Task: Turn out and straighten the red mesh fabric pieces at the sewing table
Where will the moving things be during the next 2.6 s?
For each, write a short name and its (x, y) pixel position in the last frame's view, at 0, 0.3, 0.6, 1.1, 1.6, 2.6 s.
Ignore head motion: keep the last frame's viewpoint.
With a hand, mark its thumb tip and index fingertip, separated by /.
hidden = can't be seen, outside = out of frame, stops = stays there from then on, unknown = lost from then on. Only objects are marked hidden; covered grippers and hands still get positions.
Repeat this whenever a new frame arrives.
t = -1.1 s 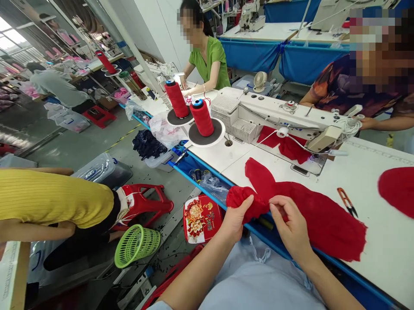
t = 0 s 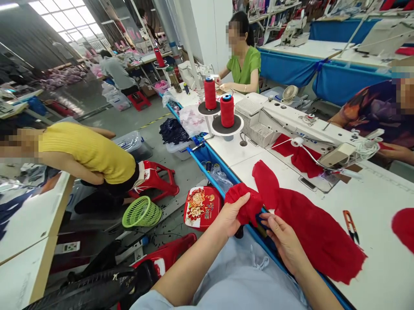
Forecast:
red mesh fabric piece: (247, 203) (253, 216) (259, 223) (261, 227) (258, 219) (254, 217)
left hand: (250, 193)/(251, 194) (246, 198)/(249, 199) (253, 205)/(251, 205) (262, 214)/(258, 209) (255, 202)/(253, 202) (252, 197)/(251, 198)
right hand: (268, 215)/(263, 214) (278, 219)/(268, 222) (279, 230)/(267, 221) (274, 224)/(268, 215) (273, 225)/(265, 220) (260, 232)/(277, 248)

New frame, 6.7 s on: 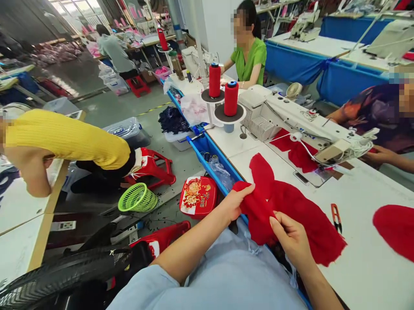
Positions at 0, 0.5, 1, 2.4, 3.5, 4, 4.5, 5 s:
red mesh fabric piece: (259, 214) (260, 215) (263, 207) (258, 216) (257, 214) (263, 216) (263, 218) (271, 204)
left hand: (256, 185)/(254, 191) (261, 182)/(257, 188) (275, 196)/(269, 201) (266, 191)/(261, 198) (268, 188)/(260, 200) (261, 183)/(265, 201) (264, 187)/(264, 200) (272, 200)/(272, 198)
right hand: (270, 216)/(280, 233) (275, 222)/(285, 239) (272, 208)/(274, 218) (265, 224)/(275, 242) (262, 218)/(273, 236) (273, 214)/(285, 233) (273, 214)/(281, 231) (288, 204)/(287, 199)

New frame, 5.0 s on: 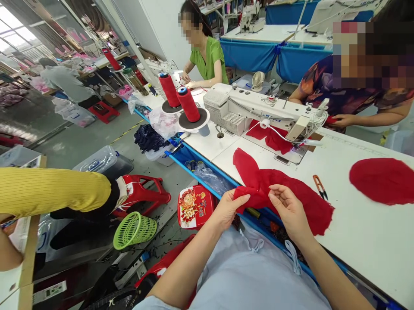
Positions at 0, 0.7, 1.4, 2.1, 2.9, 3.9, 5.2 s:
red mesh fabric piece: (255, 198) (253, 212) (249, 200) (244, 194) (252, 197) (248, 193) (244, 195)
left hand: (253, 195)/(255, 192) (262, 209)/(259, 221) (241, 188)/(246, 188) (234, 182)/(244, 183) (243, 179)/(250, 182) (240, 175)/(242, 179) (242, 177)/(241, 178)
right hand: (270, 194)/(270, 188) (256, 200)/(248, 202) (276, 194)/(262, 200) (267, 201)/(256, 192) (273, 191)/(261, 193) (262, 197)/(267, 212) (245, 213)/(256, 230)

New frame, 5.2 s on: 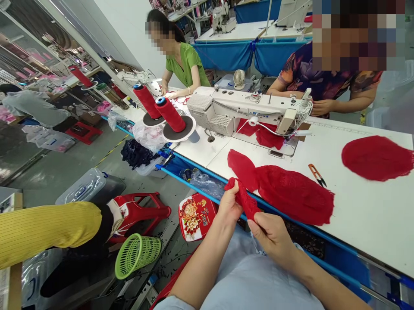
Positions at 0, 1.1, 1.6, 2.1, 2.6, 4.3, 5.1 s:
red mesh fabric piece: (246, 201) (321, 207) (340, 203) (320, 161) (294, 150) stops
red mesh fabric piece: (377, 158) (377, 158) (377, 158) (377, 158) (377, 158) hidden (367, 156)
left hand: (240, 181)/(240, 182) (270, 202)/(272, 198) (278, 195)/(279, 193) (278, 165)/(277, 166) (270, 173)/(269, 160) (257, 185)/(259, 177) (253, 186)/(257, 179)
right hand: (250, 222)/(264, 239) (371, 225)/(361, 211) (376, 229)/(367, 217) (318, 199)/(312, 203) (349, 169)/(347, 166) unknown

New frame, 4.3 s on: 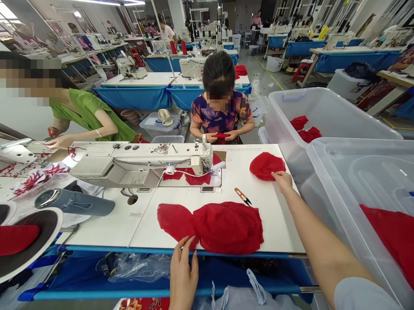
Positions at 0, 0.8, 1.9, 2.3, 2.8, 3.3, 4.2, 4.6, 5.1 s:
red mesh fabric piece: hidden (266, 170) (231, 241) (211, 261) (202, 256) (198, 254) (192, 267) (190, 268) (187, 273)
left hand: (194, 251)/(194, 236) (190, 255)/(193, 241) (200, 241)/(209, 233) (182, 242)/(197, 239) (196, 260)/(196, 242) (181, 265)/(188, 249) (176, 252)/(189, 249) (173, 249)/(187, 253) (173, 248)/(182, 252)

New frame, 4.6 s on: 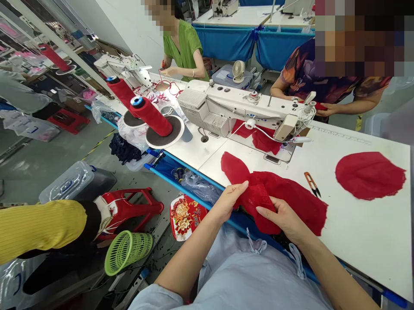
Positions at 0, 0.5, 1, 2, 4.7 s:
red mesh fabric piece: (259, 205) (255, 206) (249, 205) (248, 210) (211, 306)
left hand: (249, 184)/(256, 193) (249, 183)/(251, 190) (249, 179)/(245, 186) (245, 184)/(243, 188) (190, 299)/(199, 275)
right hand: (256, 207)/(251, 203) (250, 203)/(251, 209) (240, 210)/(256, 218) (238, 218)/(255, 222) unknown

